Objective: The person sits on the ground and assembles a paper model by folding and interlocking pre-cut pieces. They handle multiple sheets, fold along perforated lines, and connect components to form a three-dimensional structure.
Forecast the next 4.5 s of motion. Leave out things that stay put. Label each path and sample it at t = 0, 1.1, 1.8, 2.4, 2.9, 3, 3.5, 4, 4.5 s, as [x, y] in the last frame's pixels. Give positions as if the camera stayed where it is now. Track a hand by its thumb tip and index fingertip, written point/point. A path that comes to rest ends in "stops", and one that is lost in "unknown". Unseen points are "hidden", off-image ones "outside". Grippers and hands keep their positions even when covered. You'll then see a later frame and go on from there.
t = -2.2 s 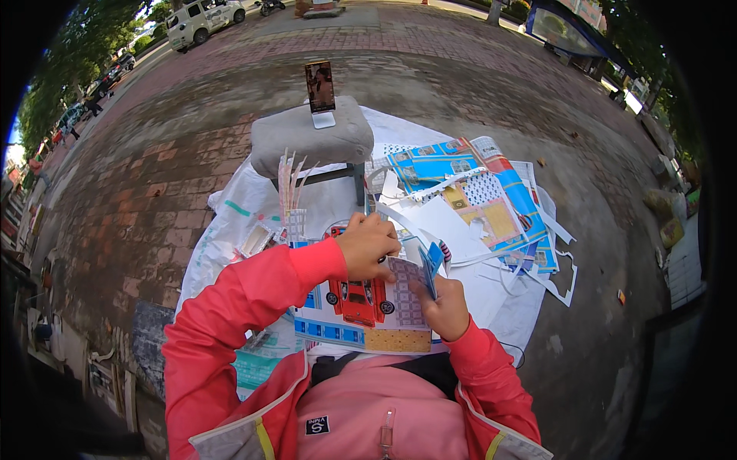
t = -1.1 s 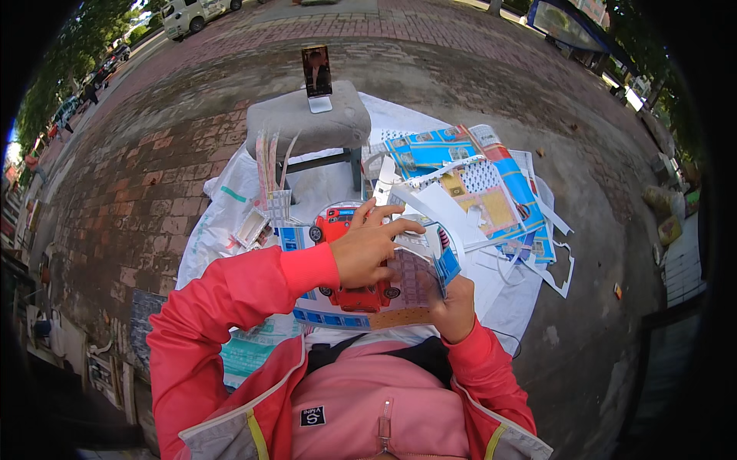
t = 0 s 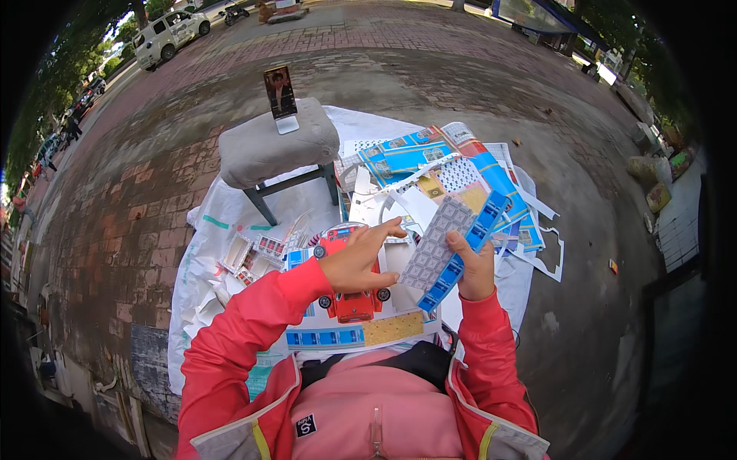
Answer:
grey tiled paper piece with blue strip: [450, 250] [387, 240] [375, 238] [384, 263] [389, 298] [388, 295] [371, 260] [386, 267] [384, 254]
paper sheet with red car print: [354, 301] [334, 312] stops
left hand: [397, 277]/[404, 237] [363, 254]/[369, 235] [359, 231]/[357, 221] [377, 257]/[371, 250] [382, 291]/[383, 282] [378, 286]/[380, 278] [372, 250]/[368, 240] [382, 260]/[375, 249] [374, 243]/[371, 236]
right hand: [450, 235]/[447, 225] [414, 218]/[399, 224] [419, 220]/[420, 203] [396, 236]/[394, 227] [401, 271]/[390, 273] [397, 265]/[388, 268] [396, 237]/[390, 220] [402, 249]/[400, 239] [422, 224]/[421, 198]

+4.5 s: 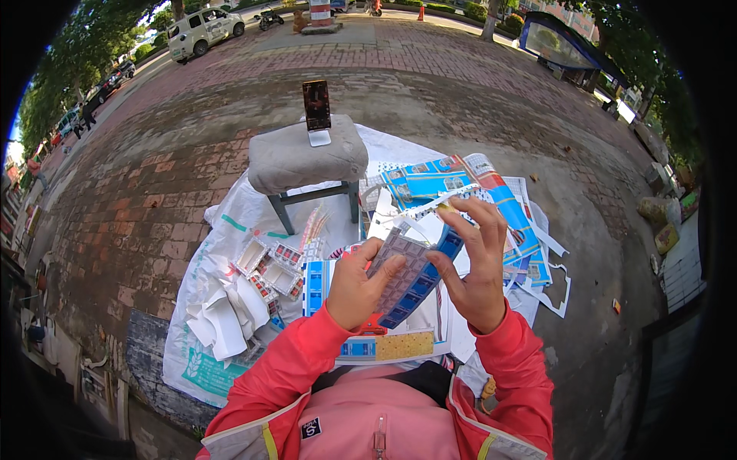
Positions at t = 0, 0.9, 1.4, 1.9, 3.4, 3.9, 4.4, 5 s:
grey tiled paper piece with blue strip: [409, 274] [413, 266] [416, 271] [409, 285] [417, 271] [417, 260] [398, 261] [392, 262]
left hand: [400, 263]/[396, 256] [396, 256]/[396, 250] [392, 256]/[394, 245] [398, 261]/[400, 247] [390, 241]/[399, 250] [376, 231]/[386, 244] [375, 237]/[381, 234] [390, 260]/[385, 237]
right hand: [447, 249]/[450, 226] [416, 257]/[414, 244] [410, 270]/[411, 258] [410, 275]/[406, 262] [424, 250]/[421, 238] [419, 258]/[414, 246] [405, 268]/[404, 253] [393, 278]/[397, 252]

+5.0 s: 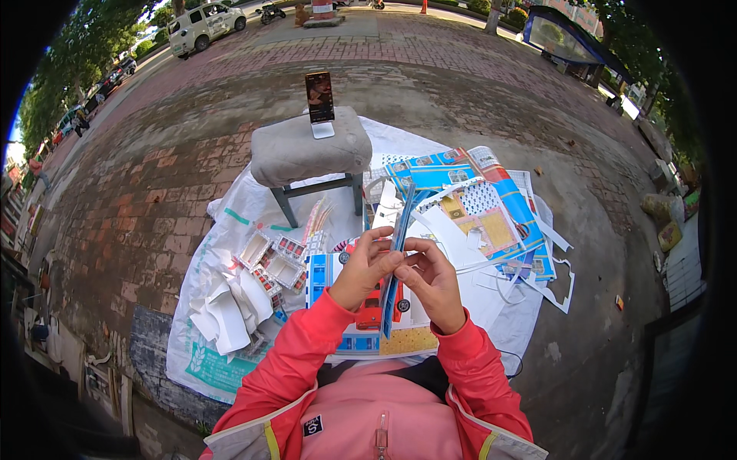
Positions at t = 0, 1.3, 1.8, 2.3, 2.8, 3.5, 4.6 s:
right hand: [398, 272]/[402, 245] [401, 276]/[402, 248] [401, 278]/[404, 247] [403, 277]/[403, 258] [395, 279]/[402, 253] [400, 278]/[405, 252] [417, 269]/[425, 236]

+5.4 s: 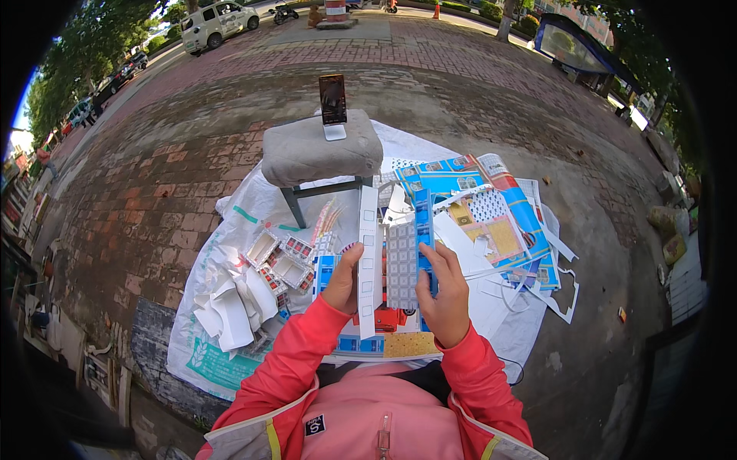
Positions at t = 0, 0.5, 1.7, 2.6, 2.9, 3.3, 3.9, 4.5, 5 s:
grey tiled paper piece with blue strip: [367, 260] [348, 236] [416, 284] [417, 283] [422, 277] [424, 274] [439, 261] [450, 253] [407, 287]
grey tiled paper piece with blue strip: [410, 263] [393, 290] hidden [397, 311] stops
left hand: [357, 244]/[387, 247] [337, 239]/[337, 215] [403, 261]/[406, 237] [397, 246]/[391, 234] [391, 249]/[395, 252] [397, 255]/[402, 258] [409, 261]/[402, 237] [410, 262]/[409, 244] [392, 280]/[399, 269]
right hand: [427, 274]/[428, 246] [413, 291]/[410, 276] [424, 263]/[419, 249] [426, 264]/[424, 255] [442, 255]/[440, 245] [427, 270]/[422, 251] [433, 260]/[435, 244] [458, 254]/[461, 232] [429, 287]/[423, 271]

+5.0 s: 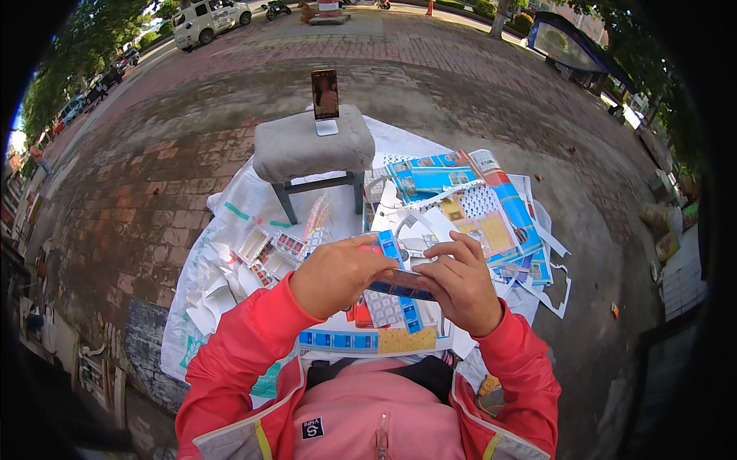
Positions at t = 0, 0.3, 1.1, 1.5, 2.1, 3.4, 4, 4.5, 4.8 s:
grey tiled paper piece with blue strip: [401, 283] [398, 282] [386, 270] [387, 272] [394, 260] [393, 261] [396, 273] [394, 280] [395, 260]
left hand: [386, 276]/[392, 265] [374, 271]/[380, 260] [362, 251]/[365, 245] [363, 252]/[365, 244] [390, 241]/[379, 203] [398, 257]/[394, 243] [403, 267]/[402, 256] [406, 271]/[403, 258] [394, 250]/[394, 242]
right hand: [423, 282]/[417, 267] [431, 280]/[428, 269] [435, 275]/[430, 243] [438, 263]/[427, 246] [412, 258]/[412, 248] [419, 250]/[417, 227] [414, 256]/[413, 233] [415, 262]/[417, 242] [432, 245]/[444, 212]

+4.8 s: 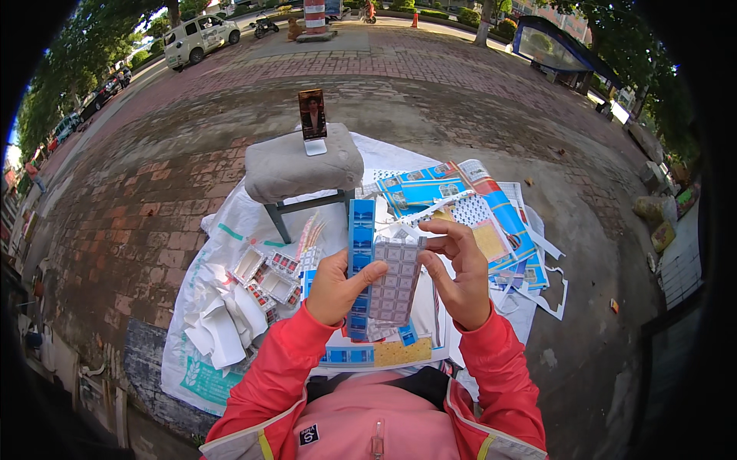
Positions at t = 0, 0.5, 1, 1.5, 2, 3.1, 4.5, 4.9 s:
grey tiled paper piece with blue strip: [385, 276] [383, 281] [392, 262] [396, 270] [402, 264] [272, 330] stops
grey tiled paper piece with blue strip: [397, 332] [397, 332] [397, 332] [397, 332] [397, 332] [378, 304] [382, 295] [384, 295]
left hand: [383, 266]/[383, 259] [384, 269]/[381, 263] [373, 252]/[381, 252] [369, 256]/[400, 244] [382, 278]/[383, 253] [260, 316]/[250, 304] [371, 274]/[375, 264] [375, 275]/[374, 270]
right hand: [420, 259]/[430, 227] [423, 259]/[421, 240] [405, 263]/[394, 249] [400, 269]/[386, 253] [400, 267]/[398, 253] [398, 294]/[405, 279] [404, 292]/[401, 282] [409, 281]/[422, 262]

